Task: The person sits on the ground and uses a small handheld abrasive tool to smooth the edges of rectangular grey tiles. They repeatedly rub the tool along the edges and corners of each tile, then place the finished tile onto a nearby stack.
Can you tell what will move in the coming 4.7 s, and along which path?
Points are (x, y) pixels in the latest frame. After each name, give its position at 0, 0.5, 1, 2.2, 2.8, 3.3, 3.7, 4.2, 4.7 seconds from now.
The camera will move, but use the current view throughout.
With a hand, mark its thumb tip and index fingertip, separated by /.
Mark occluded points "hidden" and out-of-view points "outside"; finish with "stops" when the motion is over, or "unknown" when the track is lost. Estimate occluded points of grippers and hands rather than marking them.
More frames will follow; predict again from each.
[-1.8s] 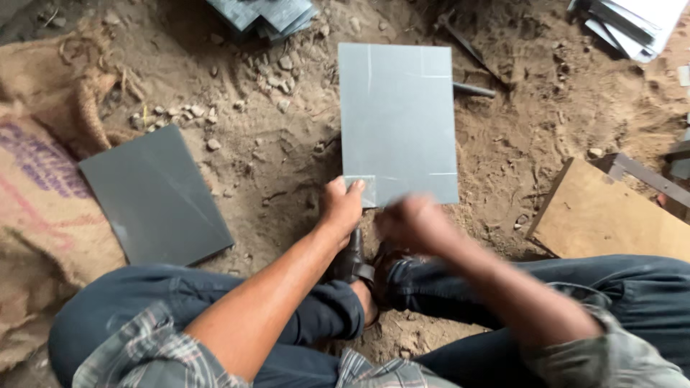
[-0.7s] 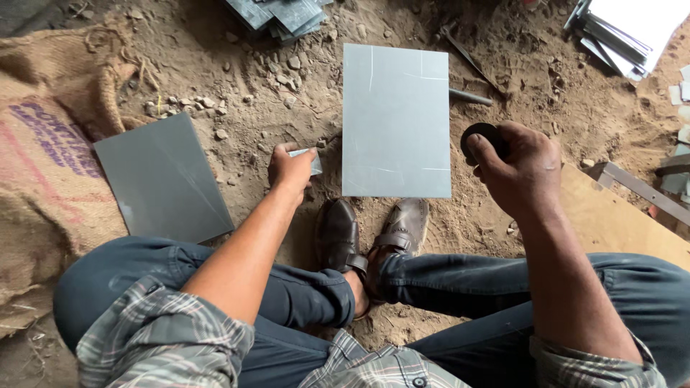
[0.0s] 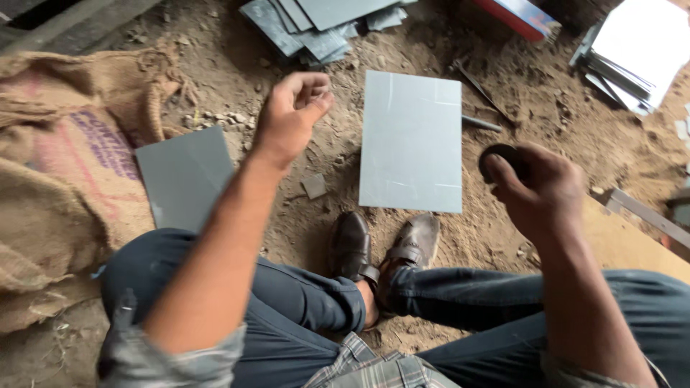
grey metal sheet with diagonal scratches: (188, 183) (188, 183) (184, 186) (191, 183) (185, 180) (184, 180) (191, 183) (203, 188) (455, 252)
black abrasive disc: (500, 164) (491, 172) (430, 205) (387, 233) (389, 241) (388, 241) (389, 233) (399, 233) hidden
left hand: (330, 97)/(327, 84) (218, 152)/(201, 133) (211, 172)/(199, 135) (211, 162)/(205, 131) (194, 152)/(205, 127) (191, 155)/(212, 136) (228, 169)/(229, 144) (225, 163)/(222, 154) (398, 109)/(398, 113)
right hand: (492, 160)/(494, 157) (489, 172)/(492, 165) (422, 204)/(421, 201) (381, 239)/(386, 233) (386, 246)/(383, 234) (386, 245)/(383, 235) (384, 238)/(380, 226) (397, 238)/(395, 232) (393, 263)/(389, 249)

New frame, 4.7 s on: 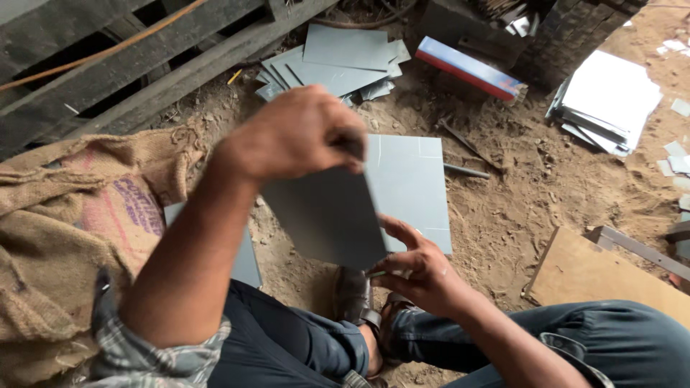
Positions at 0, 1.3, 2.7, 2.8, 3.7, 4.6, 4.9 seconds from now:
grey metal sheet with scribed corner marks: (410, 192) (410, 192) (398, 182) stops
grey metal sheet with diagonal scratches: (326, 210) (325, 188) (330, 178) stops
black abrasive disc: hidden (442, 192) (434, 210) stops
left hand: (362, 158)/(363, 162) (308, 184)/(297, 187) (312, 176)/(301, 179) stops
right hand: (375, 286)/(371, 274) (440, 186)/(434, 191) (434, 204)/(431, 209) stops

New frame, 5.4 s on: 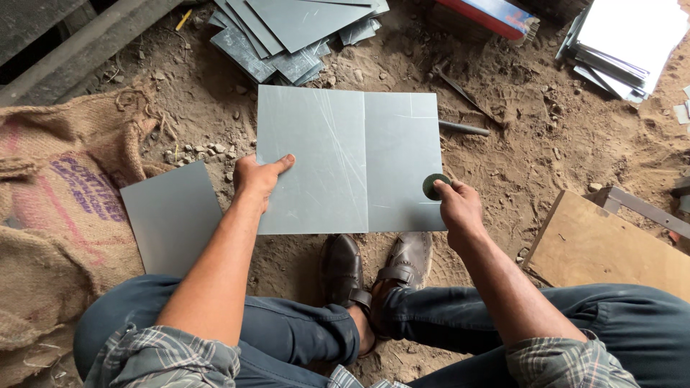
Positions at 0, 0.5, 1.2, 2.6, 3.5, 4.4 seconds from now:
black abrasive disc: (437, 186) (436, 184) (388, 103) (377, 126) (383, 244) (378, 103)
right hand: (437, 181)/(433, 185) (437, 177)/(441, 183) (383, 99)/(385, 110) (373, 124)/(382, 133) (376, 241)/(387, 249) (375, 101)/(385, 109)

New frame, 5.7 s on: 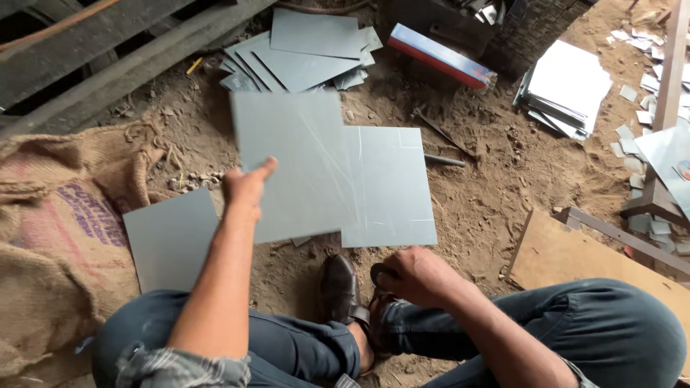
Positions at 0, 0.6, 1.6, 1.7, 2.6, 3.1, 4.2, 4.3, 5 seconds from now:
grey metal sheet with diagonal scratches: (293, 165) (136, 96) (166, 122) (165, 123) (154, 133) (150, 132) hidden hidden (174, 114)
left hand: (272, 159)/(261, 165) (99, 125)/(79, 120) (125, 142)/(130, 145) (119, 144)/(126, 145) (104, 149)/(109, 149) (109, 157)/(117, 153) unknown
right hand: (382, 277)/(391, 280) (362, 312)/(362, 307) (351, 310)/(354, 304) (351, 310)/(353, 304) (345, 315)/(350, 311) (345, 308)/(346, 305) (425, 315)/(418, 319) (423, 309)/(412, 311) (449, 177)/(443, 187)

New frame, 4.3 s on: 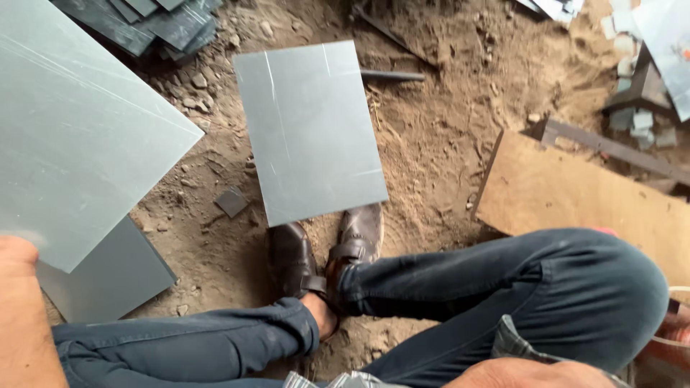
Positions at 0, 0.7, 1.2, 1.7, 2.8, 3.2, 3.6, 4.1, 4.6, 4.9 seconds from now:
grey metal sheet with scribed corner marks: (310, 131) (310, 131) (341, 130) (351, 116) (320, 127) outside outside stops
grey metal sheet with diagonal scratches: hidden outside outside outside outside outside outside (291, 153) (302, 140) (307, 137)
right hand: (397, 324)/(385, 325) (421, 126)/(415, 139) (400, 156)/(403, 173) (414, 133)/(403, 139) (372, 129)/(366, 137) outside/(251, 32) (316, 177)/(325, 181) (381, 223)/(376, 205) (384, 195)/(381, 177) (374, 188)/(376, 177)

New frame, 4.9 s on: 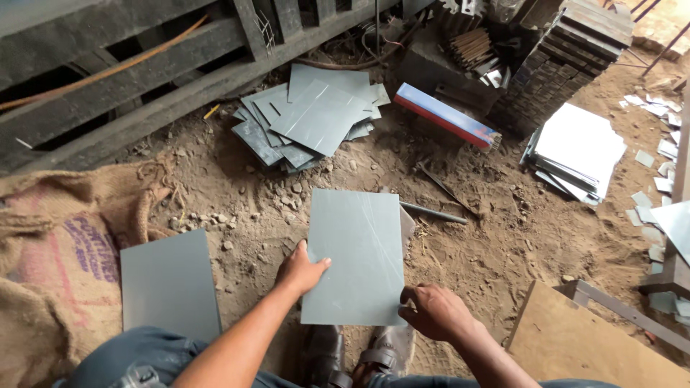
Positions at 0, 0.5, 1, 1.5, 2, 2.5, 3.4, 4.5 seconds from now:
grey metal sheet with diagonal scratches: (354, 257) (363, 247) (367, 233) (367, 227) (375, 231) stops
small square metal piece: (299, 290) (299, 290) (299, 290) (299, 290) (299, 290) (295, 281) hidden (361, 263)
left hand: (327, 261)/(307, 244) (333, 256)/(322, 254) (335, 257)/(317, 230) (323, 263)/(319, 268) (284, 274)/(284, 261) (285, 279)/(284, 273) (283, 283)/(279, 266) (344, 277)/(346, 253)
right hand: (400, 312)/(404, 303) (402, 294)/(408, 294) (398, 282)/(409, 284) (400, 273)/(408, 276) (402, 265)/(414, 259) (398, 265)/(412, 258) (404, 266)/(416, 255) (407, 277)/(418, 269)

